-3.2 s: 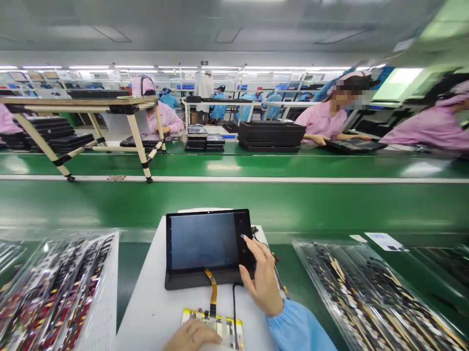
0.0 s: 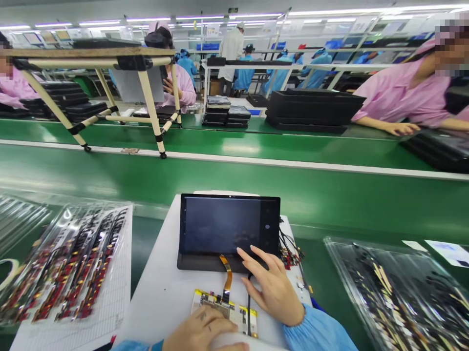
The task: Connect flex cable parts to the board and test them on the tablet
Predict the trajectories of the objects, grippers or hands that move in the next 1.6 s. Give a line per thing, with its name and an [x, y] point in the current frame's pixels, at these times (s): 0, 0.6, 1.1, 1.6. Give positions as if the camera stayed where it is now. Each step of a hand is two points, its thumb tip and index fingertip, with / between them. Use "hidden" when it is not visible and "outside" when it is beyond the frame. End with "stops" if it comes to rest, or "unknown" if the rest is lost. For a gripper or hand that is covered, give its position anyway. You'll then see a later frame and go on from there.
white foam block: [245, 342] [235, 335] [241, 341] [257, 350]
left hand: [238, 350]/[248, 344] [235, 347]/[244, 336] outside/[247, 337] [229, 347]/[240, 344]
right hand: [248, 271]/[240, 262] [261, 284]/[252, 272] [261, 283]/[264, 257] [264, 283]/[258, 266]

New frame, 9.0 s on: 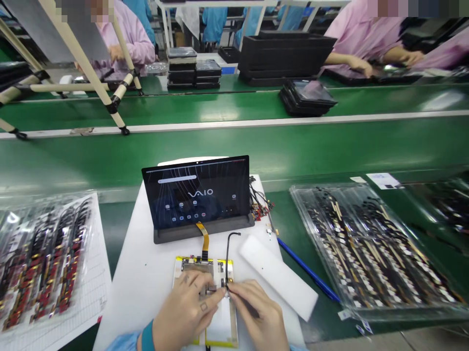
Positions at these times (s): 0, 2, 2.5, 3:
black flex cable: [227, 259] [230, 242] stops
white foam block: [278, 276] [242, 271] hidden hidden
left hand: [213, 295]/[229, 288] [218, 279]/[224, 262] unknown
right hand: [233, 292]/[225, 289] [255, 216]/[257, 193] [235, 190]/[240, 168] [249, 214]/[244, 212]

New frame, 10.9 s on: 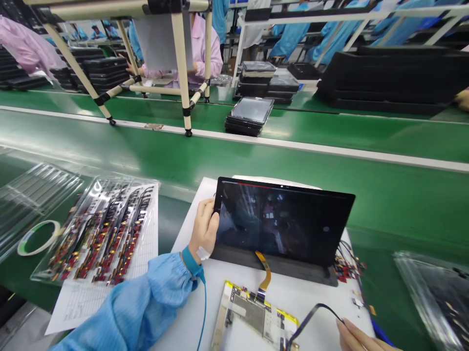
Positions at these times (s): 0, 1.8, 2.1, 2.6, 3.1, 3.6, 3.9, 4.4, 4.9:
left hand: [215, 211]/[223, 204] [212, 211]/[220, 201] [211, 211]/[219, 202] [208, 211]/[214, 199] [206, 209]/[212, 199] [207, 207]/[211, 200] [205, 206]/[210, 198] [202, 206]/[206, 197] [202, 205]/[205, 196]

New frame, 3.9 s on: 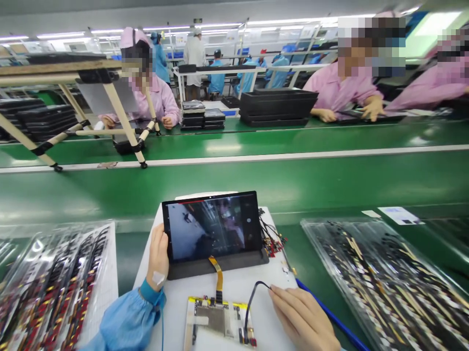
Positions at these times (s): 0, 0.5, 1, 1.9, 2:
left hand: [165, 231]/[171, 222] [162, 231]/[168, 222] [162, 231]/[166, 221] [165, 250]/[164, 237] [179, 269]/[183, 256]
right hand: [282, 297]/[269, 295] [282, 297]/[268, 295] [278, 296]/[265, 294] [268, 289]/[259, 285] [268, 288]/[257, 284]

